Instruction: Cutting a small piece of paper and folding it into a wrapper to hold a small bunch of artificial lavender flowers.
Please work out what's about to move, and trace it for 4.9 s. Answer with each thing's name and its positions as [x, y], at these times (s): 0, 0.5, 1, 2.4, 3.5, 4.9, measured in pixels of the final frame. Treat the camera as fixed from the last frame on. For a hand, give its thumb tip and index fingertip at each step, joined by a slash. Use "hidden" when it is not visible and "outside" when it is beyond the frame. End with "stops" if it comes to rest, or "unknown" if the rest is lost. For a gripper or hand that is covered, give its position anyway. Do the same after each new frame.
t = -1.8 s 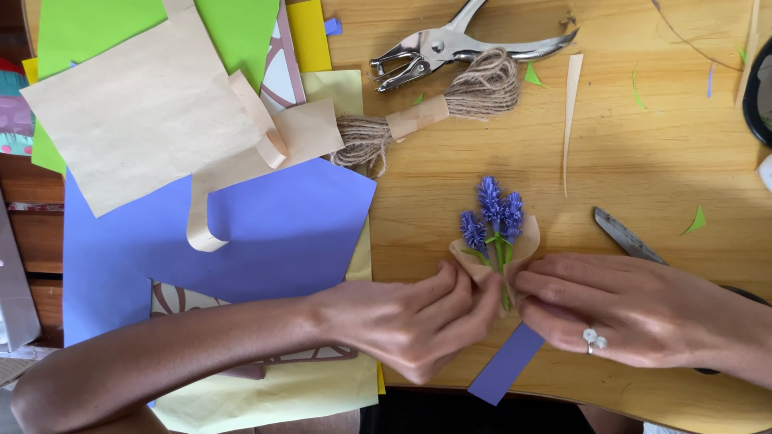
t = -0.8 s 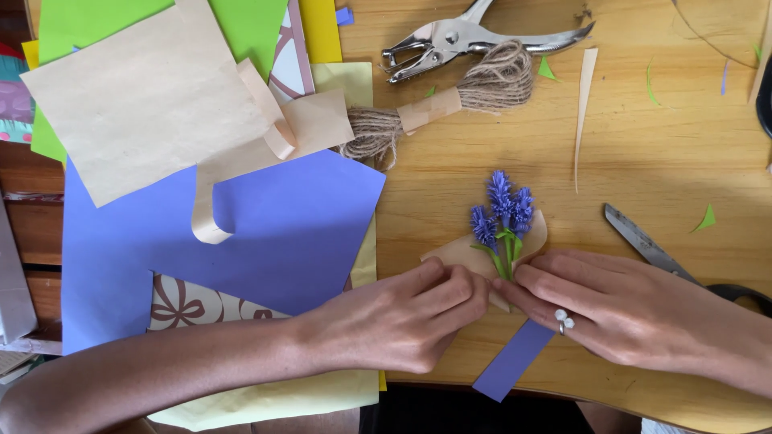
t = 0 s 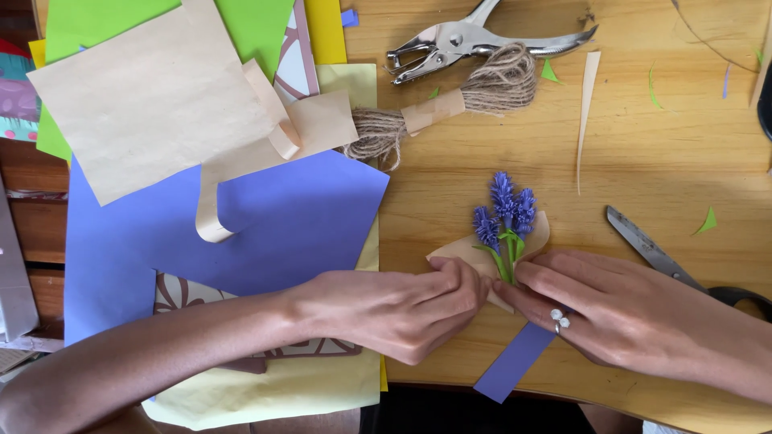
small tan paper wrapper: [487, 260] [500, 261] [486, 257] [478, 288] [525, 252] [482, 256]
short paper lavender sprig: [492, 246] [492, 246] [492, 246] [486, 246] [615, 178] [615, 178]
paper lavender sprig with broad leaf: [507, 228] [507, 228] [507, 228] [480, 222] [612, 141] [612, 141]
long paper lavender sprig: [520, 241] [520, 241] [520, 241] [499, 228] [661, 138] [661, 138]
left hand: [461, 295]/[458, 274] [473, 272]/[474, 266] [454, 299]/[489, 281] [456, 323]/[478, 294] [490, 333]/[508, 318] [452, 264]/[452, 277]
right hand: [546, 306]/[498, 282] [565, 305]/[553, 316] [589, 268]/[579, 267] [488, 257]/[508, 246] [555, 276]/[559, 239] [503, 272]/[511, 255]

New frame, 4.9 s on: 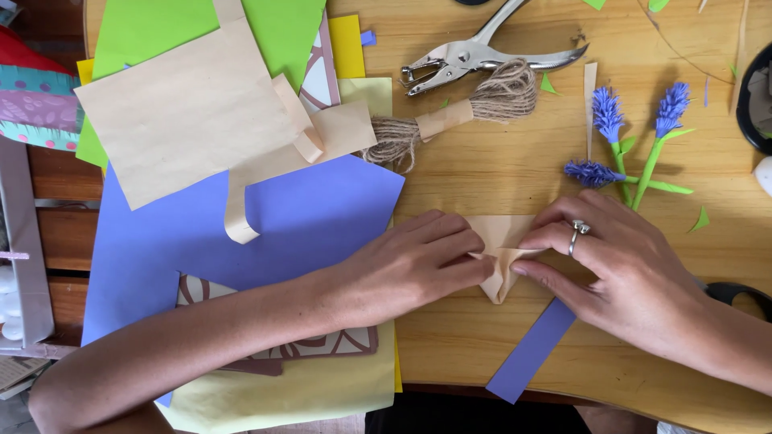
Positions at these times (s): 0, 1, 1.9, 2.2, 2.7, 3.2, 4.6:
small tan paper wrapper: [499, 251] [506, 254] [516, 296] [522, 297] [516, 299] [512, 305] [512, 267]
left hand: [471, 257]/[472, 270] [460, 321]/[466, 288] [513, 252]/[536, 271] [500, 262]/[533, 267] [506, 272]/[523, 281] [503, 273]/[511, 294] [485, 267]/[491, 197]
right hand: [518, 267]/[526, 250] [557, 276]/[572, 231] [575, 271]/[560, 250] [587, 275]/[556, 264] [586, 269]/[576, 239] [583, 271]/[568, 255] [556, 234]/[562, 223]

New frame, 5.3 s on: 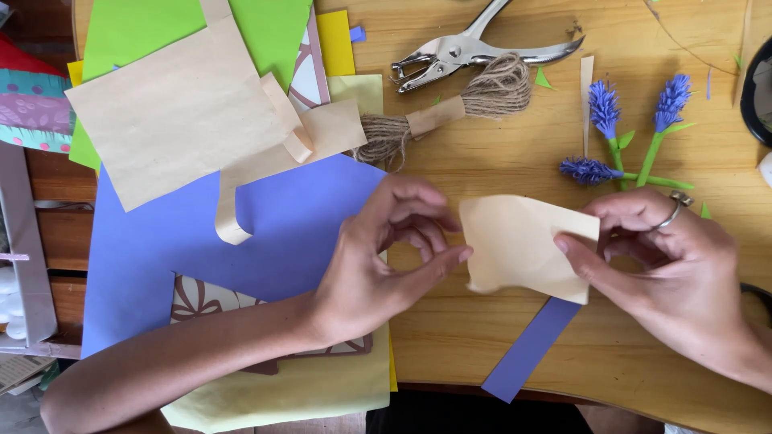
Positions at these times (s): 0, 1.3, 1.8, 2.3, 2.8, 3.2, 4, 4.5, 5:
small tan paper wrapper: [528, 247] [525, 251] [518, 252] [525, 255] [510, 245] [503, 247] [504, 249] [508, 249] [511, 246]
left hand: [465, 255]/[448, 211] [449, 285]/[501, 273] [437, 281]/[497, 272] [427, 310]/[501, 282] [436, 297]/[499, 272] [442, 296]/[497, 287] [437, 297]/[498, 290] [440, 300]/[499, 293] [445, 312]/[501, 295]
right hand: [565, 247]/[586, 226] [562, 292]/[526, 263] [552, 289]/[514, 262] [574, 302]/[530, 283] [530, 256]/[531, 245] [528, 267]/[507, 266] [532, 283]/[519, 232] [547, 238]/[528, 220] [558, 314]/[525, 275]

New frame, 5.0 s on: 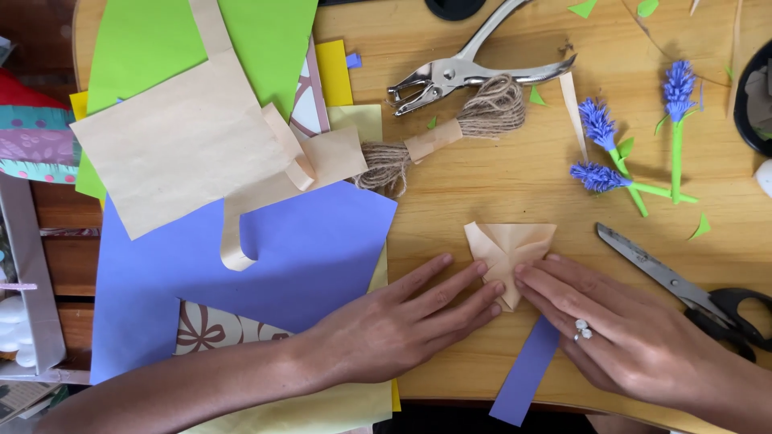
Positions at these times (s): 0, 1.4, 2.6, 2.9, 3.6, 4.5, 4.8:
small tan paper wrapper: [509, 257] [481, 257] [522, 281] [563, 243] [573, 250] [497, 173] [488, 179]
left hand: [446, 325]/[500, 306] [459, 352]/[513, 295] [506, 302]/[495, 243] [531, 281]/[515, 218] [556, 263]/[555, 251] [505, 200]/[546, 204] [489, 199]/[509, 216]
right hand: [558, 324]/[524, 285] [528, 271]/[471, 242] [514, 292]/[526, 235] [576, 254]/[569, 209] [568, 260]/[566, 221] [582, 256]/[576, 223] [646, 206]/[651, 193]

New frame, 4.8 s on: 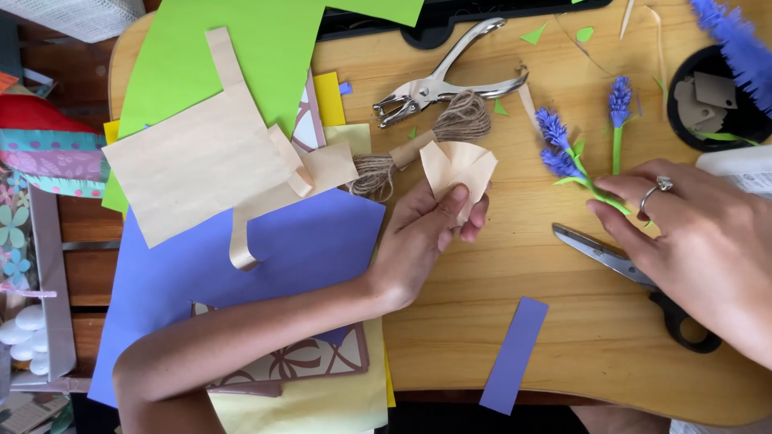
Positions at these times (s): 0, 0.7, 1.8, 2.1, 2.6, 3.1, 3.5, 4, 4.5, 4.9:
small tan paper wrapper: [458, 172] [449, 175] [474, 174] [487, 208] [494, 209] [495, 213] [495, 208] [475, 203] [502, 209] [480, 216]
short paper lavender sprig: [580, 178] [458, 173] [459, 170] [476, 191] [486, 178] [486, 189] [480, 186] [472, 184] [493, 177] [482, 185]
left hand: [460, 188]/[478, 204] [452, 205]/[466, 184] [466, 195]/[485, 206] [479, 216]/[507, 233] [484, 218]/[502, 200] [486, 221]/[510, 218] [478, 217]/[508, 223] [473, 210]/[489, 218] [488, 221]/[515, 217] [474, 220]/[489, 234]
right hand: [599, 195]/[603, 184] [465, 215]/[471, 194] [500, 199]/[494, 177] [497, 191]/[488, 127] [494, 168]/[489, 118] [488, 187]/[486, 133] [550, 141]/[536, 90] [537, 150]/[541, 99] [501, 158]/[489, 129] [491, 168]/[479, 138]

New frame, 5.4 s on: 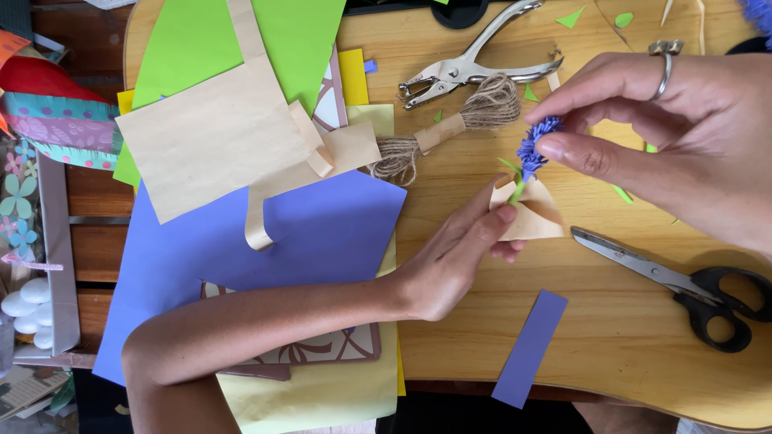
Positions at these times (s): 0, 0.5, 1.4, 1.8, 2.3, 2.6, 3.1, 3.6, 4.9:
small tan paper wrapper: [528, 211] [521, 198] [533, 195] [527, 188] [518, 187] [523, 191] [524, 193] [523, 192] [530, 189]
short paper lavender sprig: [526, 172] [522, 184] [516, 177] [509, 168] [505, 165] [509, 170] [511, 171] [508, 174] [505, 167]
paper lavender sprig with broad leaf: [616, 188] [616, 188] [616, 188] [590, 141] [561, 145] [544, 146] [534, 147] [536, 149] [534, 143]
left hand: [503, 208]/[532, 190] [498, 192]/[542, 199] [523, 204]/[560, 200] [516, 195]/[553, 184] [515, 192]/[553, 175] [518, 194]/[565, 191] [527, 207]/[566, 195] [525, 201]/[547, 208] [522, 197]/[552, 204]
right hand: [544, 149]/[529, 119] [545, 165]/[531, 124] [576, 119]/[559, 72] [573, 146]/[577, 111] [562, 158]/[583, 108] [547, 149]/[564, 101] [538, 147]/[556, 106] [549, 165]/[542, 96] [622, 125]/[613, 86]

